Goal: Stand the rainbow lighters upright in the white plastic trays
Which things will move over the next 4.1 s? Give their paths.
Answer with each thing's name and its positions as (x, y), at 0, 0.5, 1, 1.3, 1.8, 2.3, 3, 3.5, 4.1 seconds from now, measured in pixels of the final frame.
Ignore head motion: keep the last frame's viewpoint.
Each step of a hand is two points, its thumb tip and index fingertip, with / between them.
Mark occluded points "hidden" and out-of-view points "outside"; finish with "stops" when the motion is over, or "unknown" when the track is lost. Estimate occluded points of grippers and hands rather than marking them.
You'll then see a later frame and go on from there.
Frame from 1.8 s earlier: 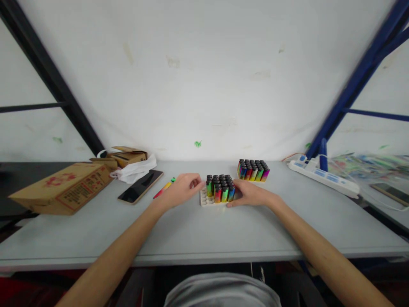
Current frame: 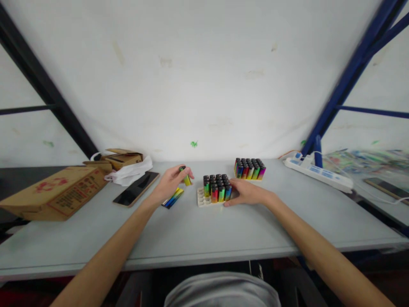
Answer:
green and yellow lighter: (185, 176) (187, 178) (189, 179) (187, 178) (193, 180) (204, 187) (207, 191) stops
green and yellow lighter: (162, 194) (162, 194) (162, 194) (162, 194) (162, 194) (162, 194) (162, 194) (162, 194) (171, 189)
white and yellow lighter: (170, 197) (170, 197) (170, 197) (170, 197) (170, 197) (170, 197) (170, 197) (170, 197) (174, 190)
left hand: (192, 169)/(190, 178) (194, 176)/(189, 188) (196, 179)/(192, 187) (195, 177)/(191, 184) (205, 181)/(193, 179) (206, 184)/(208, 182) (211, 195)/(204, 191) (171, 180)/(162, 181) (182, 191)/(174, 183)

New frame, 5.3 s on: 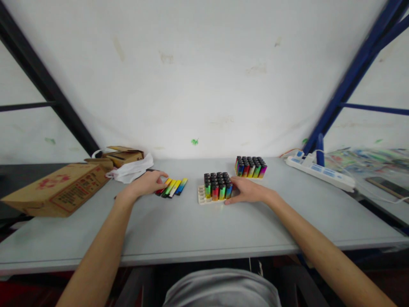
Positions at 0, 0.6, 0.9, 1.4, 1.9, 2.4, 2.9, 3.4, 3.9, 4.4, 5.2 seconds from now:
red and yellow lighter: (164, 186) (166, 165) (179, 169) (191, 178) (190, 179) (190, 180) (203, 188) (209, 192) stops
left hand: (168, 185)/(168, 180) (172, 167)/(171, 165) (187, 168)/(185, 170) (195, 167)/(194, 183) (194, 173)/(191, 185) (194, 173)/(192, 184) (207, 181)/(207, 182) (211, 191)/(211, 186) (211, 192)/(212, 186) (198, 181)/(197, 177) (174, 185)/(168, 190)

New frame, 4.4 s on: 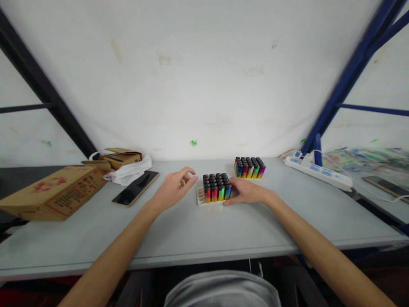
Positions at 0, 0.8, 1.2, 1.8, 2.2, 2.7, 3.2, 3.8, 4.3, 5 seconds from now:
green and yellow lighter: (168, 191) (170, 190) (173, 188) (168, 183) (177, 172) (184, 178) (186, 179) (190, 180) (199, 182) (199, 183)
left hand: (197, 182)/(196, 178) (173, 187)/(167, 191) (167, 171)/(167, 171) (170, 184)/(170, 179) (179, 166)/(182, 170) (188, 174)/(185, 184) (190, 175)/(186, 185) (195, 174)/(196, 177) (200, 181)/(202, 179) (182, 179)/(183, 177)

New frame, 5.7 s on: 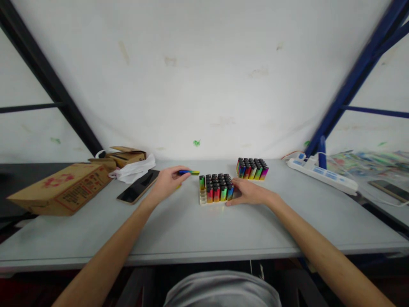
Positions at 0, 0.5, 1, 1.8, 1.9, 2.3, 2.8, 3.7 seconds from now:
blue and yellow lighter: (188, 172) (183, 166) (181, 173) (188, 176) (189, 177) (203, 185) stops
left hand: (192, 175)/(190, 173) (190, 165)/(190, 172) (183, 168)/(180, 180) (191, 168)/(193, 174) (195, 171)/(195, 175) (203, 184)/(204, 181) (203, 185)/(203, 181) (176, 192)/(170, 190)

